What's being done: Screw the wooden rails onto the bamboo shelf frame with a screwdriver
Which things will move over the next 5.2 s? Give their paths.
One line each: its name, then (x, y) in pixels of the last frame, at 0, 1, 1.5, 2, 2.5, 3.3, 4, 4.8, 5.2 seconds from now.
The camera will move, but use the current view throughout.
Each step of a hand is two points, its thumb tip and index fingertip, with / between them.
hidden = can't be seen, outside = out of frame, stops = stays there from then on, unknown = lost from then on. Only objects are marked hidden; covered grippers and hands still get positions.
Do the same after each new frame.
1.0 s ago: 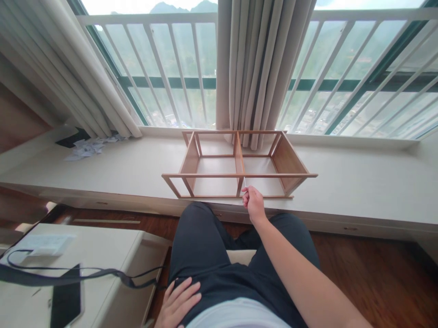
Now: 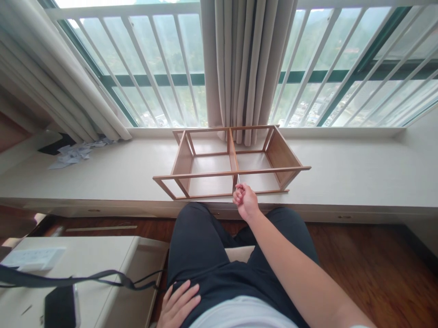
right hand: (242, 183)/(239, 187) (242, 178)/(240, 189) (237, 182)/(244, 190) (240, 180)/(237, 192) (242, 180)/(238, 188) (240, 181)/(239, 187) (242, 184)/(243, 194) (240, 184)/(242, 191) (237, 182)/(239, 189)

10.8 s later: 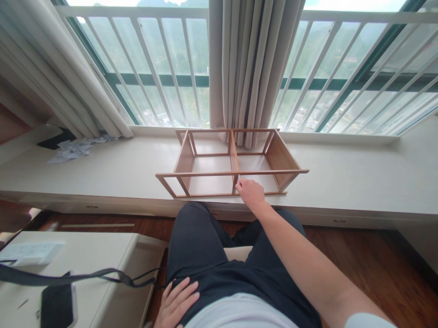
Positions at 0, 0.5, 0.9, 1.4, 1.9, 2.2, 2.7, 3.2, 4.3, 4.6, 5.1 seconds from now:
small metal screwdriver: (239, 178) (240, 179) (239, 179) (239, 178) (238, 178) (239, 178) (238, 179) hidden (244, 220) (242, 223) (243, 225)
left hand: outside/(199, 296) (184, 327)/(199, 297) (184, 327)/(199, 297) (184, 327)/(199, 296) (185, 327)/(199, 296) outside/(199, 296) outside/(199, 297) outside/(198, 297) (152, 260)/(158, 255) (97, 281)/(103, 278) outside
right hand: (240, 184)/(240, 188) (240, 182)/(243, 191) (240, 182)/(244, 192) (240, 183)/(240, 189) (239, 183)/(240, 190) (240, 182)/(240, 191) (239, 182)/(241, 193) (238, 193)/(240, 203) (245, 225)/(246, 231) (244, 226)/(245, 233) (244, 228)/(245, 235)

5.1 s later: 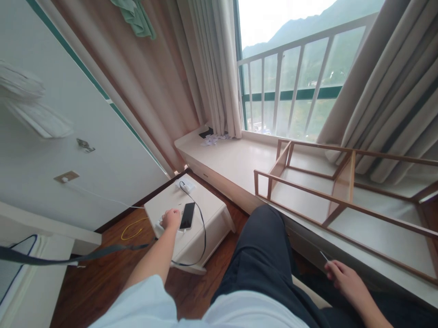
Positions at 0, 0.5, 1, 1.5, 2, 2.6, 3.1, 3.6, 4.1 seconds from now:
small metal screwdriver: (324, 257) (320, 259) (319, 260) (315, 251) (329, 245) hidden hidden hidden hidden
small dark screw: hidden hidden hidden (184, 188) hidden hidden hidden (322, 235) hidden
left hand: (177, 212)/(179, 214) (177, 205)/(178, 204) (180, 205)/(182, 205) (184, 189)/(184, 187) (286, 215)/(285, 216) (321, 238)/(320, 241) (323, 239)/(320, 244) (317, 229)/(314, 237) (268, 201)/(266, 199)
right hand: (325, 260)/(324, 270) (322, 264)/(324, 275) (319, 264)/(323, 276) (316, 255)/(318, 266) (330, 252)/(334, 264) (329, 246)/(343, 259) (323, 243)/(327, 245) (323, 242)/(325, 246) (329, 232)/(331, 237)

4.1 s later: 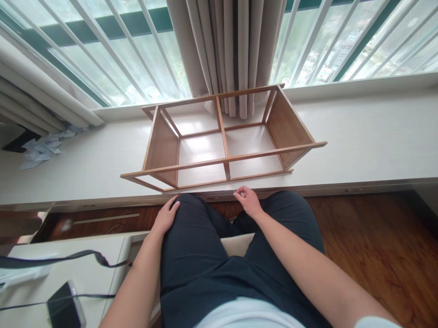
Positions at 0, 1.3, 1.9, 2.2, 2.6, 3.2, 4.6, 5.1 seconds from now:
left hand: (177, 202)/(177, 197) (230, 169)/(229, 174) (232, 174)/(230, 180) (232, 175)/(229, 180) (232, 174)/(230, 180) (232, 174)/(231, 180) (234, 181)/(227, 185) (225, 193)/(226, 200)
right hand: (235, 194)/(238, 196) (240, 191)/(242, 193) (234, 188)/(237, 193) stops

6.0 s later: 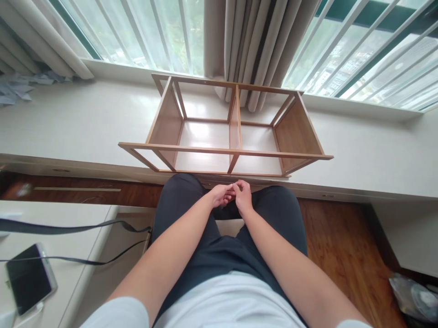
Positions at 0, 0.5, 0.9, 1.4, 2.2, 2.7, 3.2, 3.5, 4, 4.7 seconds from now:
small metal screwdriver: (230, 190) (231, 183) stops

